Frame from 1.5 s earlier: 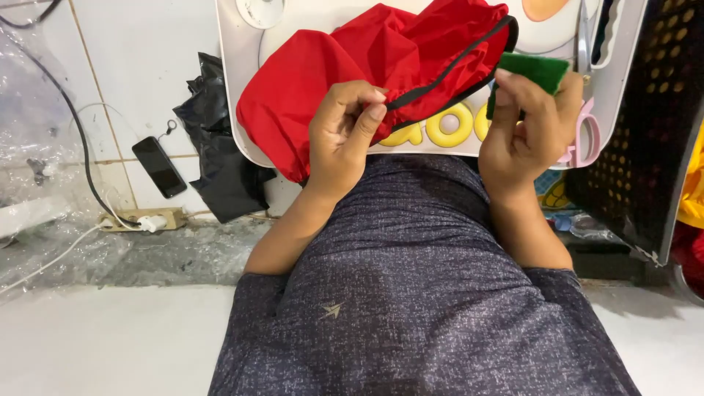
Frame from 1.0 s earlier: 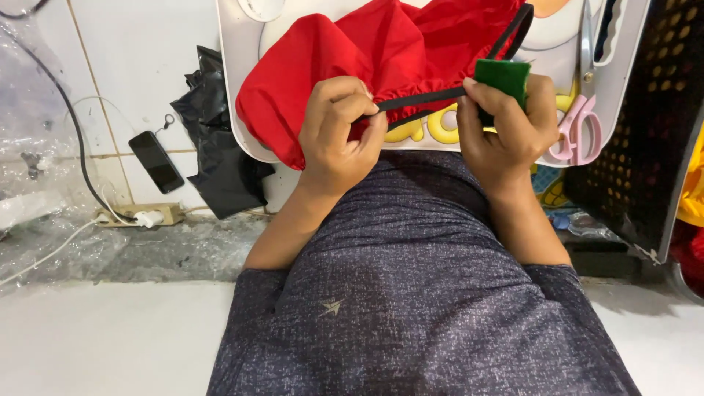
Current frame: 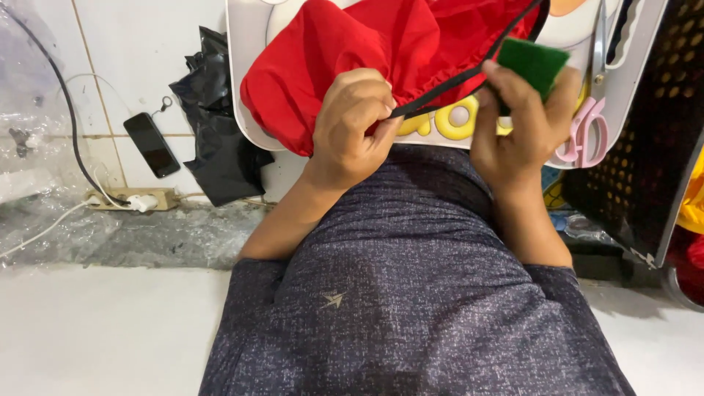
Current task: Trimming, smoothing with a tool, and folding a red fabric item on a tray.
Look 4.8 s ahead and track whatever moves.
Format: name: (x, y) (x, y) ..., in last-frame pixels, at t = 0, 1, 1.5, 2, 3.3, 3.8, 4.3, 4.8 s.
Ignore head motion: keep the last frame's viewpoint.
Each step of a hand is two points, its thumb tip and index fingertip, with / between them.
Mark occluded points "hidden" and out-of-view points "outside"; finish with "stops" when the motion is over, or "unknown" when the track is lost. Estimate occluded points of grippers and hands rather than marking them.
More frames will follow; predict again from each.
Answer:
red fabric cover with black elastic trim: (391, 53) (412, 51) (421, 52) (446, 55) (466, 53) (471, 48) (464, 50) (448, 45)
green scouring pad: (530, 68) (603, 80) (620, 66) (624, 53) hidden hidden hidden hidden
pink-handled scissors: (596, 88) (596, 88) (596, 88) (596, 88) (596, 88) (596, 88) (596, 88) (582, 80)
left hand: (402, 100)/(383, 109) (342, 79)/(330, 101) (360, 83)/(361, 76) (373, 101)/(376, 95) (375, 81)/(382, 61) (397, 91)/(396, 59) (386, 92)/(378, 42) (371, 83)/(357, 48)
right hand: (483, 88)/(489, 66) (554, 90)/(561, 80) (571, 80)/(576, 68) (575, 55)/(583, 53) (677, 83)/(674, 103) unknown

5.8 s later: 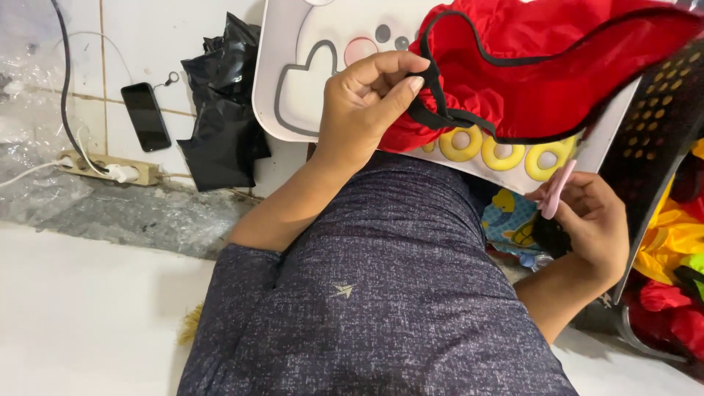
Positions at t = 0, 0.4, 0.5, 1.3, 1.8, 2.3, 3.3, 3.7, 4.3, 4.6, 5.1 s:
red fabric cover with black elastic trim: (523, 68) (482, 65) (479, 65) (484, 56) (481, 56) (483, 61) (490, 80) (479, 79) (495, 63) (486, 65) (491, 67)
pink-handled scissors: (570, 165) (585, 157) (629, 145) (482, 133) (487, 128) (485, 135) (691, 178) (700, 170) outside stops
left hand: (418, 88)/(423, 65) (414, 87)/(411, 61) (409, 83)/(408, 68) (420, 103)/(397, 52) (417, 96)/(405, 59) (402, 83)/(411, 56) (421, 110)/(417, 82) (415, 99)/(414, 71) (429, 133)/(448, 74) (425, 109)/(431, 94) (426, 117)/(433, 124)
right hand: (551, 200)/(559, 180) (589, 202)/(608, 193) (620, 195)/(635, 195) (471, 174)/(505, 154) (485, 162)/(509, 155) (470, 169)/(506, 154) (666, 214)/(679, 214) (677, 225)/(666, 233) (451, 116)/(470, 106) (530, 88)/(551, 86) (460, 110)/(469, 110)

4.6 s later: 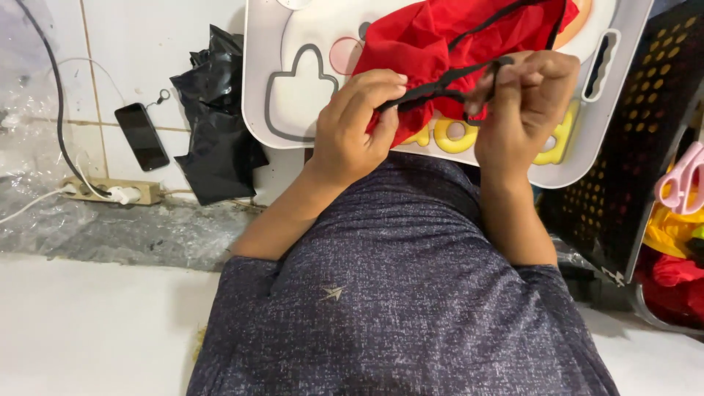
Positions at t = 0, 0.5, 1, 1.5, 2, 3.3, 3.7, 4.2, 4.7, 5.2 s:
red fabric cover with black elastic trim: (453, 53) (456, 54) (435, 65) (461, 73) (463, 76) (467, 70) (455, 70) (451, 70) (450, 71) (424, 69)
left hand: (400, 102)/(401, 87) (400, 110)/(404, 116) (362, 97)/(364, 117) (362, 102)/(363, 107) (338, 118)/(345, 121) (380, 98)/(368, 114) (330, 81)/(320, 108) (335, 88)/(325, 116) (335, 79)/(332, 74) (298, 44)/(297, 52)
right hand: (501, 70)/(519, 66) (434, 100)/(441, 99) (494, 98)/(506, 115) (497, 117)/(492, 117) (507, 102)/(501, 106) (463, 95)/(466, 106) (477, 97)/(479, 114) (464, 105)/(471, 119) (463, 95)/(462, 99) (443, 95)/(444, 97)

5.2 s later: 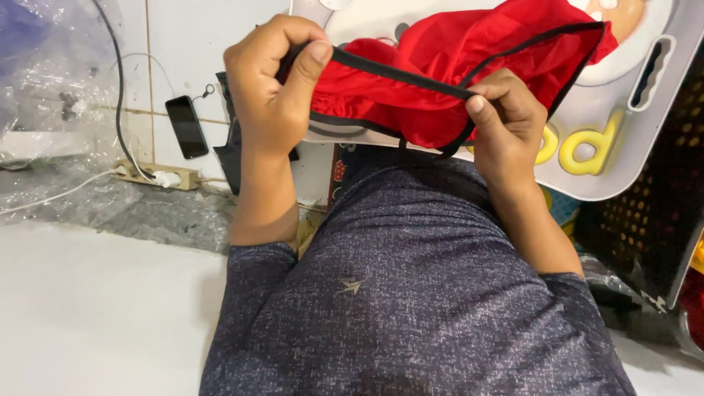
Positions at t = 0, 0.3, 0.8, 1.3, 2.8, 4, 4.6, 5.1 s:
red fabric cover with black elastic trim: (451, 72) (461, 68) (485, 75) (475, 71) (488, 72) (460, 68) (465, 71) (465, 73)
left hand: (328, 43)/(328, 52) (388, 73)/(388, 74) (426, 112)/(420, 119) (396, 92)/(382, 113) (398, 84)/(400, 110) (345, 66)/(350, 91) (374, 80)/(368, 99) (412, 96)/(398, 108)
right hand: (470, 99)/(470, 101) (460, 102)/(473, 79) (474, 107)/(480, 113) (486, 109)/(492, 113) (522, 114)/(525, 109) (555, 116)/(566, 112) stops

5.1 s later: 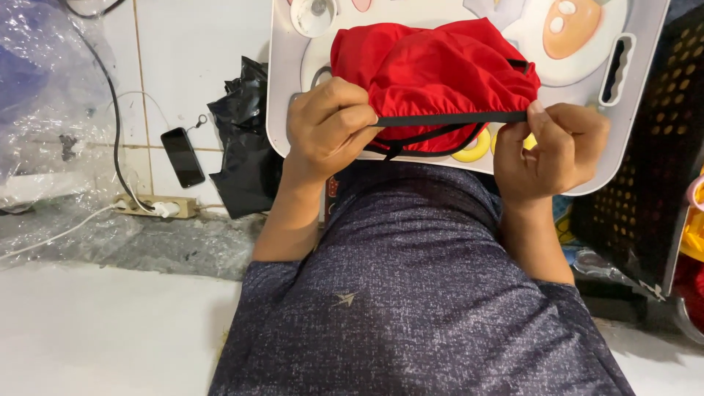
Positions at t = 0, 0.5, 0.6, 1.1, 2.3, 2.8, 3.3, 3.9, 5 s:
left hand: (386, 108)/(373, 121) (369, 101)/(362, 113) (367, 100)/(361, 111) (387, 103)/(379, 87) (383, 105)/(384, 110) (380, 94)/(379, 111) (404, 110)/(399, 106) (419, 143)/(410, 134) (340, 85)/(386, 92)
right hand: (529, 112)/(533, 113) (530, 101)/(527, 117) (527, 101)/(527, 113) (517, 107)/(515, 94) (491, 105)/(502, 111) (515, 119)/(506, 123) (508, 107)/(507, 115) (506, 104)/(502, 110) (503, 106)/(493, 118)

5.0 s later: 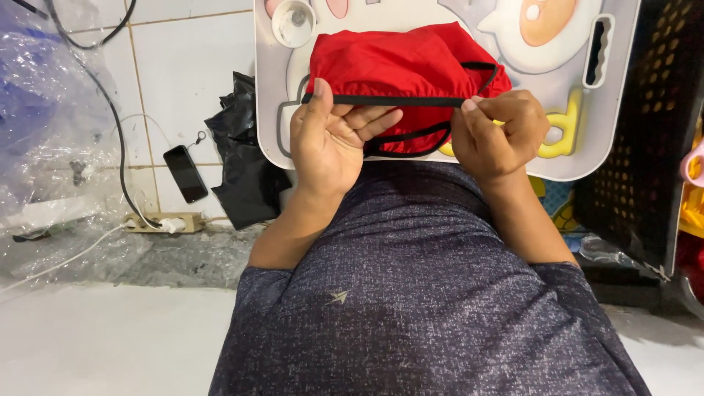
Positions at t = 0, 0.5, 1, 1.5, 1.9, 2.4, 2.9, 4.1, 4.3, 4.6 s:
red fabric cover with black elastic trim: (405, 82) (392, 78) (387, 76) (390, 76) (382, 79) (383, 71) (379, 73) stops
left hand: (313, 84)/(357, 87) (302, 85)/(340, 85) (297, 89)/(333, 87) (322, 89)/(348, 92) (332, 87)/(365, 100) (317, 88)/(352, 86) (325, 94)/(355, 91) (309, 90)/(343, 86) (325, 88)/(358, 91) (337, 88)/(368, 95)
right hand: (476, 93)/(467, 106) (491, 83)/(480, 98) (508, 81)/(506, 101) (496, 88)/(498, 96) (445, 94)/(448, 91) (488, 74)/(477, 78) (459, 99)/(462, 96) (457, 99)/(477, 77) (429, 109)/(444, 90) (443, 87)/(437, 94)

